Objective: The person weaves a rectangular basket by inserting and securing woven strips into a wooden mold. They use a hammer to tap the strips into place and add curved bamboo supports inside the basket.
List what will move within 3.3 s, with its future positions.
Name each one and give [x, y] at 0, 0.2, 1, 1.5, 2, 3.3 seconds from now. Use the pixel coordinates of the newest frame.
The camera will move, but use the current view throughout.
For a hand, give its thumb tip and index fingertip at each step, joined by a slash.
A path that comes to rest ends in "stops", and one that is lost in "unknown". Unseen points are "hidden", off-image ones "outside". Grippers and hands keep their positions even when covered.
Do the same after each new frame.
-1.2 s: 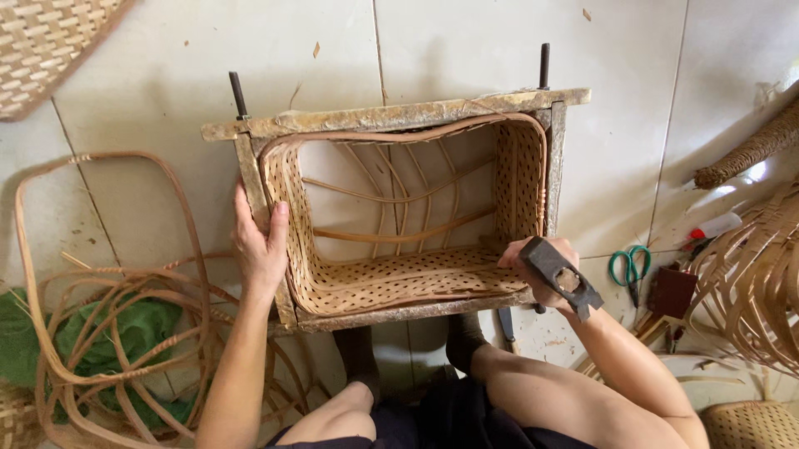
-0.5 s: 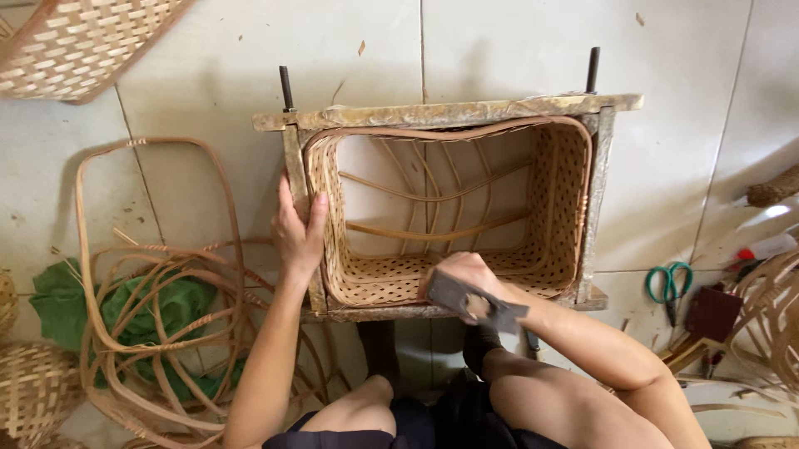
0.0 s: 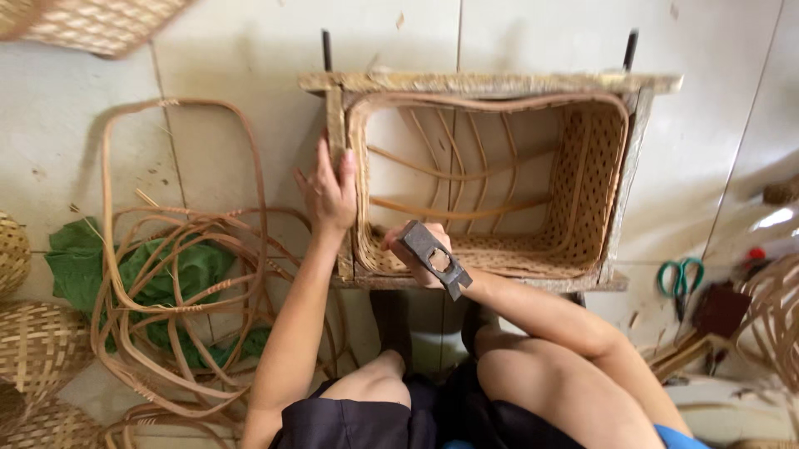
hammer with dark metal head: [433, 258] [496, 203] [446, 133] [519, 145] [588, 143] [668, 160]
left hand: [346, 154]/[324, 131] [352, 146]/[324, 126] [358, 143]/[331, 121] [358, 144]/[332, 124] [352, 147]/[328, 132] [337, 193]/[333, 156]
right hand: [403, 228]/[403, 233] [439, 172]/[430, 188] [479, 109]/[429, 88] [532, 114]/[498, 95] [549, 140]/[543, 112] [654, 161]/[661, 149]

